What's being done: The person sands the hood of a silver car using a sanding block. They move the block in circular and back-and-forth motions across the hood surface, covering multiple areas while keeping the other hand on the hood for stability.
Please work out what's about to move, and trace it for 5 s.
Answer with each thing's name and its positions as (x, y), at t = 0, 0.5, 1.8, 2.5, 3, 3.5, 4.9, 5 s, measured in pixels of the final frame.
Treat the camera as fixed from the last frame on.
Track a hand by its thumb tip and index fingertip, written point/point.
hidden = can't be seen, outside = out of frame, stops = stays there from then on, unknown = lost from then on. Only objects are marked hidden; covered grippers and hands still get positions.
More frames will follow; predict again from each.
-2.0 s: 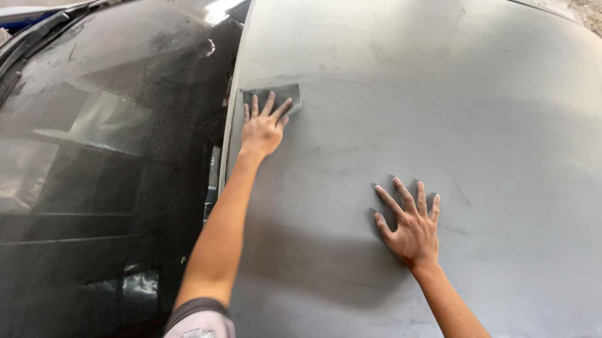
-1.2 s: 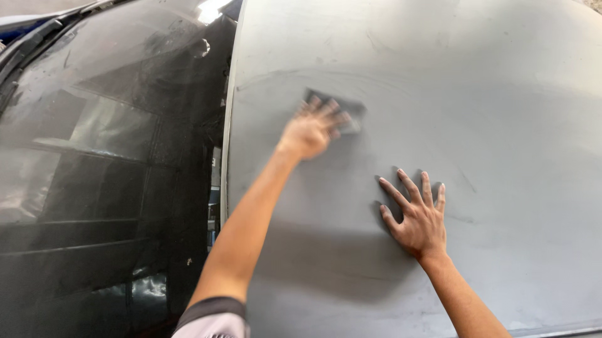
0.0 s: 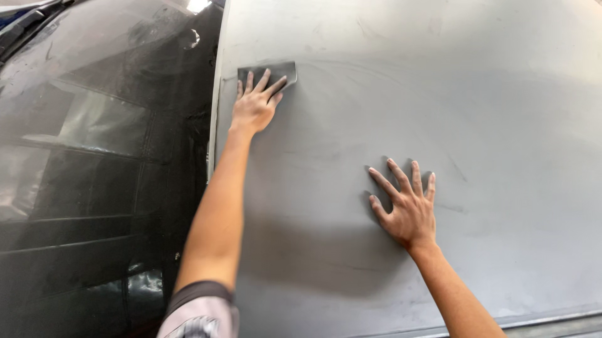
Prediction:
dark gray sanding pad: (267, 78) (252, 84) (325, 133) (255, 125) (263, 138) (259, 132) (259, 88) (276, 123)
left hand: (287, 96)/(292, 79) (272, 104)/(276, 86) (318, 154)/(327, 135) (270, 148)/(274, 125) (276, 160)/(281, 137) (274, 154)/(279, 130) (277, 109)/(282, 89) (283, 144)/(293, 124)

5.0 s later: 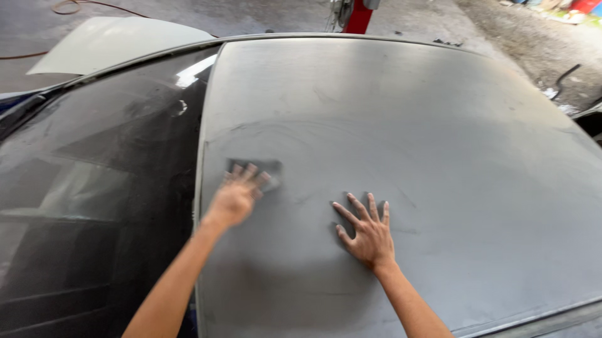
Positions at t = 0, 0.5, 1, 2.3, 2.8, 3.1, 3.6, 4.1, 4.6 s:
dark gray sanding pad: (254, 175) (256, 165) (252, 144) (300, 207) (397, 208) (380, 203) (369, 163) (394, 167) (428, 190)
left hand: (261, 192)/(269, 175) (271, 179)/(273, 162) (271, 157)/(271, 144) (313, 230)/(314, 207) (406, 225)/(411, 205) (393, 226)/(400, 205) (385, 179)/(391, 163) (410, 185)/(416, 169) (441, 206)/(446, 190)
right hand: (338, 227)/(336, 202) (338, 228)/(336, 203) (338, 230)/(336, 205) (414, 256)/(414, 241) (470, 278)/(464, 252) (472, 285)/(465, 257) (475, 294)/(466, 263) (475, 302)/(463, 269) (473, 298)/(470, 265)

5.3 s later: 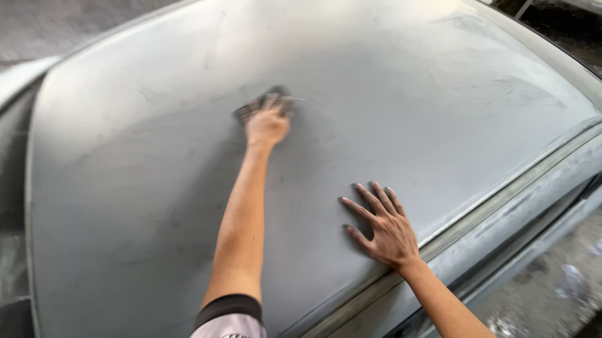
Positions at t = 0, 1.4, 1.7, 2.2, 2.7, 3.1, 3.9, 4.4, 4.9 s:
dark gray sanding pad: (264, 108) (262, 126) (234, 102) (241, 103) (259, 108) (333, 147) (206, 115) (231, 117) (201, 137)
left hand: (290, 118)/(286, 102) (289, 140)/(287, 122) (267, 103)/(258, 88) (268, 103)/(259, 94) (285, 113)/(282, 103) (338, 161)/(344, 142) (240, 113)/(233, 98) (264, 120)/(260, 104) (232, 138)/(226, 120)

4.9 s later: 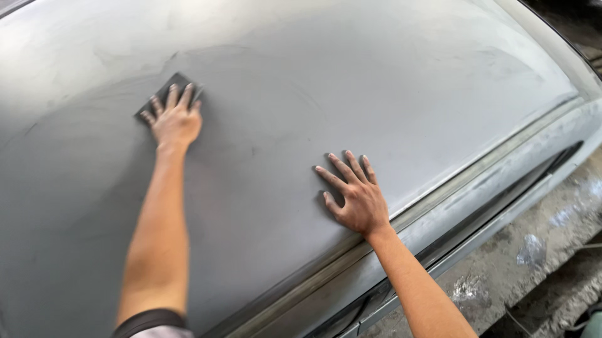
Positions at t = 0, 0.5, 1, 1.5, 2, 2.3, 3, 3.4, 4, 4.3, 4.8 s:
dark gray sanding pad: (169, 102) (154, 121) (181, 136) (219, 137) (198, 118) (267, 170) (168, 103) (252, 124) (211, 84) (206, 134) (158, 153)
left hand: (204, 105)/(197, 85) (192, 118)/(178, 99) (216, 137)/(205, 116) (244, 150)/(239, 126) (229, 128)/(226, 108) (276, 184)/(280, 157) (201, 112)/(192, 89) (261, 145)/(265, 121) (233, 96)/(232, 79) (232, 147)/(235, 127) (190, 161)/(187, 139)
right hand: (325, 194)/(318, 166) (326, 189)/(319, 162) (324, 180)/(318, 157) (302, 213)/(297, 181) (306, 219)/(296, 188) (305, 221)/(296, 189) (309, 221)/(297, 191) stops

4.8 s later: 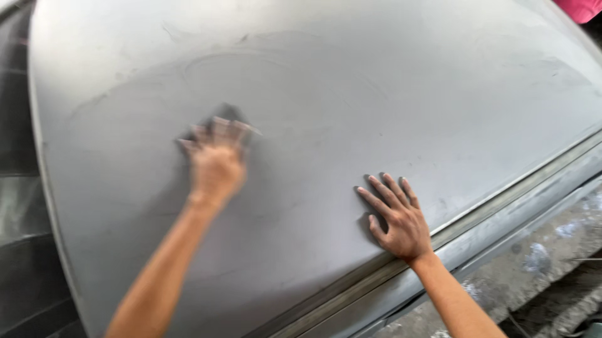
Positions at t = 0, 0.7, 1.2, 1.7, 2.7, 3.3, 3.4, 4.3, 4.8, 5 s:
dark gray sanding pad: (219, 135) (320, 126) (302, 131) (288, 171) (229, 196) (247, 129) (214, 102) (245, 115) (240, 128) (175, 86)
left hand: (249, 146)/(246, 124) (328, 138)/(335, 120) (308, 145)/(314, 126) (294, 186)/(303, 162) (254, 205)/(251, 181) (272, 140)/(271, 119) (238, 112)/(234, 92) (258, 129)/(262, 110) (253, 141)/(255, 121) (204, 96)/(199, 80)
right hand: (373, 217)/(361, 187) (371, 214)/(359, 184) (373, 213)/(360, 184) (369, 205)/(358, 178) (274, 194)/(261, 166) (290, 198)/(282, 165) (294, 199)/(284, 167) (297, 204)/(284, 172) stops

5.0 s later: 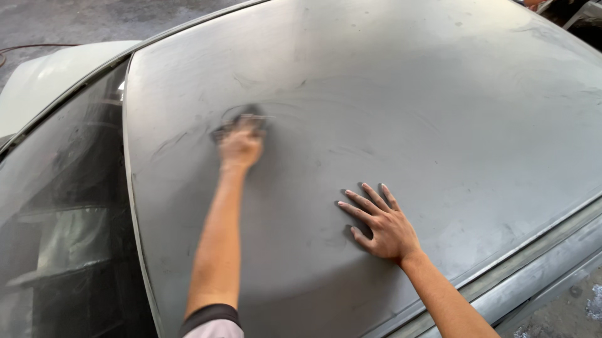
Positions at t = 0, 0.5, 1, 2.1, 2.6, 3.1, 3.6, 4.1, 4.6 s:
dark gray sanding pad: (239, 127) (227, 137) (219, 141) (161, 162) (164, 162) (174, 158) (158, 160) (156, 158) (154, 164)
left hand: (263, 135)/(258, 122) (249, 145)/(243, 128) (241, 150)/(233, 133) (186, 169)/(194, 153) (186, 174)/(197, 158) (191, 170)/(200, 157) (179, 173)/(187, 158) (180, 165)/(190, 150) (180, 167)/(181, 151)

